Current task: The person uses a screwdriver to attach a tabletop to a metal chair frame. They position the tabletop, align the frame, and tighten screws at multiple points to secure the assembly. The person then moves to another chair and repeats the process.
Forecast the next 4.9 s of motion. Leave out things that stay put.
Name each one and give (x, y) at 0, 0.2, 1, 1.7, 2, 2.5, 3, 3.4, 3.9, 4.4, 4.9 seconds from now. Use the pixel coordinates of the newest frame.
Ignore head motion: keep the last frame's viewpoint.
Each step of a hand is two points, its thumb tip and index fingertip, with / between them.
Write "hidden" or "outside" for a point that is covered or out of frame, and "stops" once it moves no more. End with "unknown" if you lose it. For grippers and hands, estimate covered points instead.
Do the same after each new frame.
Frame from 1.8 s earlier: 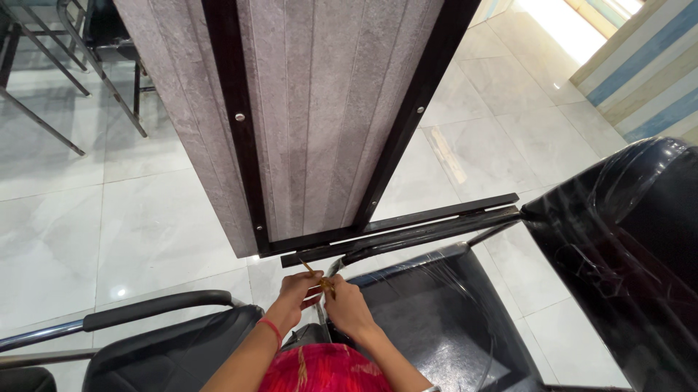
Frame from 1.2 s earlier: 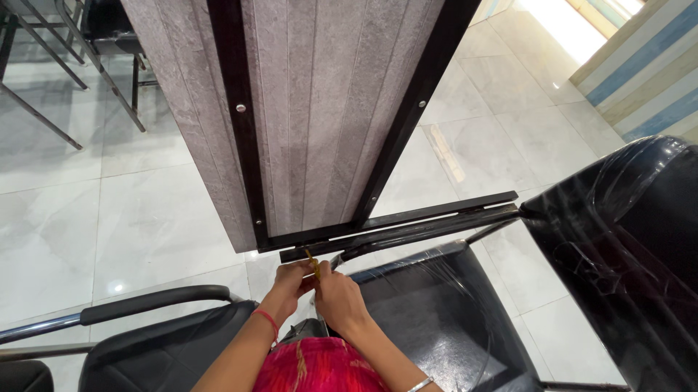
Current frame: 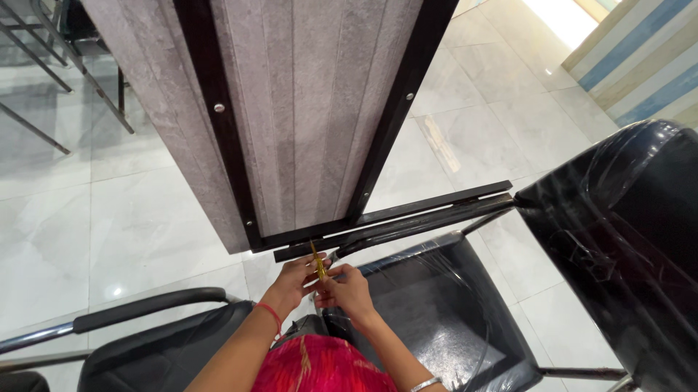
yellow screwdriver: (320, 265) (320, 265) (319, 258) (317, 266) (327, 262) (375, 246) (381, 253) (454, 106) outside outside outside
grey tabletop with black metal frame: (289, 109) (289, 109) (289, 109) (289, 109) (289, 109) (289, 109) (187, 137) (87, 199) (48, 154) (10, 120) (79, 82)
left hand: (316, 260)/(324, 255) (317, 259)/(324, 254) (317, 257)/(320, 252) (313, 256)/(318, 261) (320, 262)/(331, 266) (322, 184)/(342, 137) outside unknown
right hand: (324, 274)/(325, 275) (323, 276)/(326, 273) (321, 269)/(328, 271) (316, 284)/(325, 269) (322, 272)/(330, 269) (354, 249)/(362, 259) (357, 247)/(356, 281) (390, 36)/outside outside outside outside

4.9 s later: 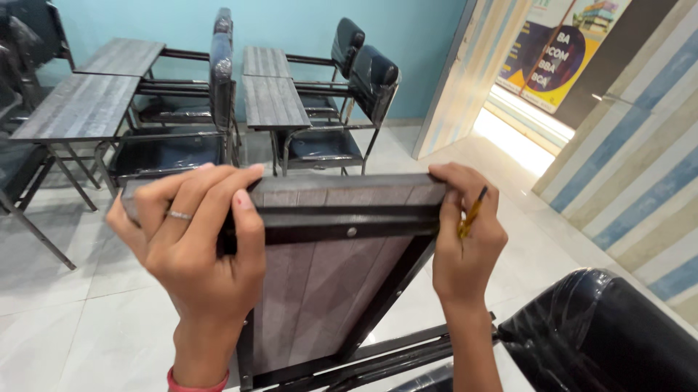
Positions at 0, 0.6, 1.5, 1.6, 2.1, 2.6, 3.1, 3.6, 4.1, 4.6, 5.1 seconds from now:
yellow screwdriver: (470, 216) (467, 228) (491, 250) (506, 255) (505, 340) outside outside outside outside outside outside
grey tabletop with black metal frame: (316, 272) (329, 250) (368, 253) (365, 270) (369, 285) (359, 322) (364, 334) (350, 326) (337, 314) (340, 323) (336, 315)
left hand: (243, 189)/(256, 175) (256, 193)/(270, 175) (234, 245)/(258, 238) (210, 250)/(242, 245) (270, 309)/(296, 314) outside (290, 361)/(260, 336) (303, 356)/(301, 360) (292, 366)/(288, 357) (288, 382)/(278, 373) outside/(290, 343)
right hand: (452, 191)/(439, 170) (458, 196)/(448, 176) (478, 219)/(469, 198) (485, 230)/(485, 209) (524, 297)/(523, 270) (492, 382)/(467, 387) outside outside outside outside outside

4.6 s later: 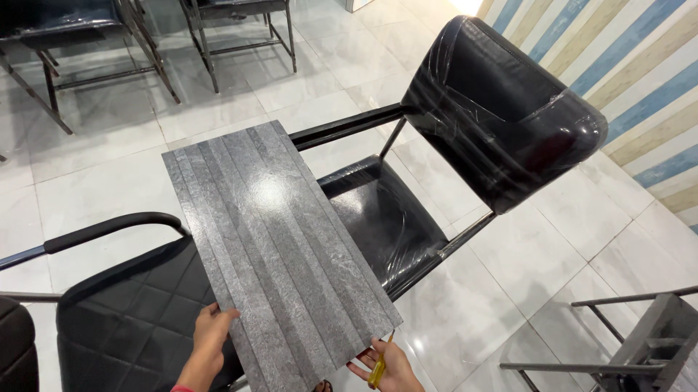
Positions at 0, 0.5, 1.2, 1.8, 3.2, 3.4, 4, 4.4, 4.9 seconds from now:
yellow screwdriver: (381, 364) (404, 316) (360, 330) (351, 324) (374, 329) (372, 318) (360, 311) (372, 318) (360, 316)
grey tabletop with black metal frame: (278, 256) (263, 262) (252, 264) (258, 263) (280, 227) (260, 230) (259, 299) stops
left hand: (236, 312)/(225, 303) (263, 323)/(227, 279) (279, 372)/(263, 287) (284, 376)/(266, 282) (337, 351)/(350, 279) (335, 347)/(348, 281) (338, 328)/(329, 287) (304, 305)/(287, 271) (306, 294)/(303, 270)
right hand: (377, 341)/(372, 337) (394, 323)/(403, 302) (361, 346)/(364, 305) (349, 341)/(369, 306) (372, 340)/(372, 311) (375, 330)/(374, 315) (350, 314)/(357, 303) (357, 315)/(365, 306) (352, 319)/(353, 299)

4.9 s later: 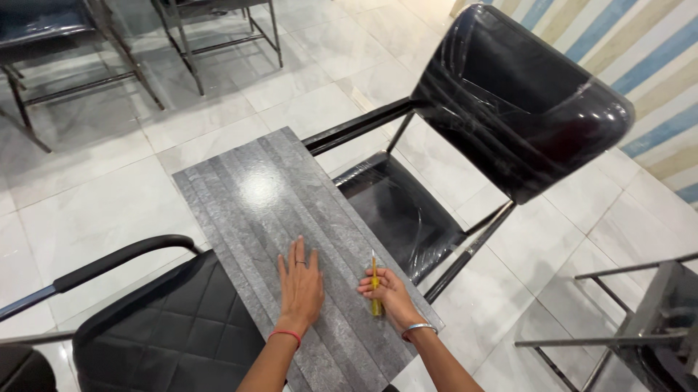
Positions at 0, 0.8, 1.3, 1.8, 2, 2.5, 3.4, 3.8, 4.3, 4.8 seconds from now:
yellow screwdriver: (375, 289) (366, 213) (398, 229) (438, 324) (426, 315) (403, 281) (425, 332) (463, 352) (473, 346) (468, 346)
left hand: (320, 274)/(314, 250) (353, 203)/(360, 182) (378, 214)/(392, 198) (402, 256)/(443, 215) (392, 243)/(445, 198) (390, 198)/(429, 172) (412, 258)/(452, 246) (437, 264)/(471, 260) (437, 276)/(466, 259) (432, 279)/(449, 270)
right hand: (369, 292)/(366, 273) (367, 204)/(366, 198) (407, 216)/(401, 215) (458, 314)/(443, 304) (452, 307)/(431, 304) (415, 270)/(409, 267) (446, 326)/(439, 318) (480, 340)/(476, 339) (486, 334)/(478, 328) (483, 336)/(479, 328)

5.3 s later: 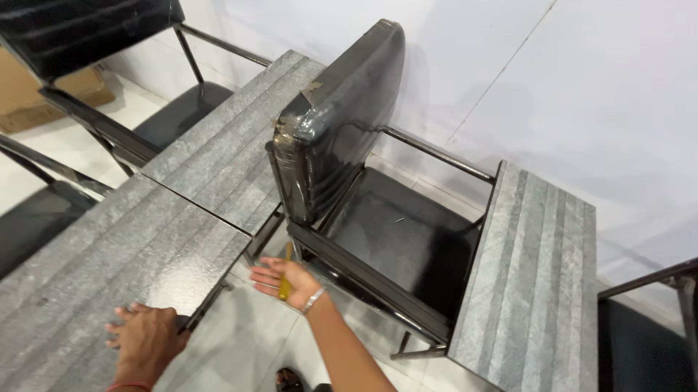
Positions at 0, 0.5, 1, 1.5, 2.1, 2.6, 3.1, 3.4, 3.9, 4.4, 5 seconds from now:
yellow screwdriver: (285, 277) (362, 302) (444, 383) outside outside outside (511, 348) (512, 341) (513, 297) (515, 301) (513, 305)
grey tabletop with black metal frame: (531, 278) (531, 278) (531, 278) (531, 278) (531, 278) (531, 278) (533, 262) (532, 258) (547, 256) (542, 269) (552, 268)
left hand: (185, 335)/(159, 313) (180, 309)/(162, 294) (332, 277)/(321, 262) (442, 303)/(430, 294) (482, 339)/(507, 299) (483, 239)/(468, 224) (492, 209)/(491, 215) (485, 207)/(478, 207) (483, 214)/(481, 220) (492, 210)/(489, 216) (508, 195)/(504, 205)
right hand: (274, 260)/(262, 260) (355, 282)/(346, 275) (443, 354)/(434, 342) outside (533, 390)/outside (551, 386)/outside (506, 355)/(550, 356) (511, 347)/(550, 351) (512, 301)/(536, 287) (513, 305)/(543, 292) (512, 311)/(542, 297)

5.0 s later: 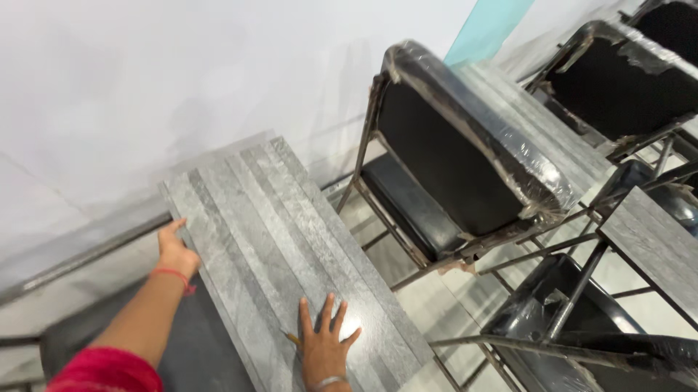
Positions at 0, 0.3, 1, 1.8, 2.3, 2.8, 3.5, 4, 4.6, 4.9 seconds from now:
yellow screwdriver: (293, 340) (288, 337) (321, 291) hidden hidden hidden hidden hidden hidden hidden
grey tabletop with black metal frame: (284, 267) (275, 259) (243, 227) outside outside hidden hidden hidden hidden hidden
left hand: (183, 220)/(198, 224) (165, 213)/(177, 229) (133, 210)/(160, 202) outside outside unknown
right hand: (299, 344)/(304, 301) (292, 346)/(299, 301) (314, 290)/(316, 284) unknown

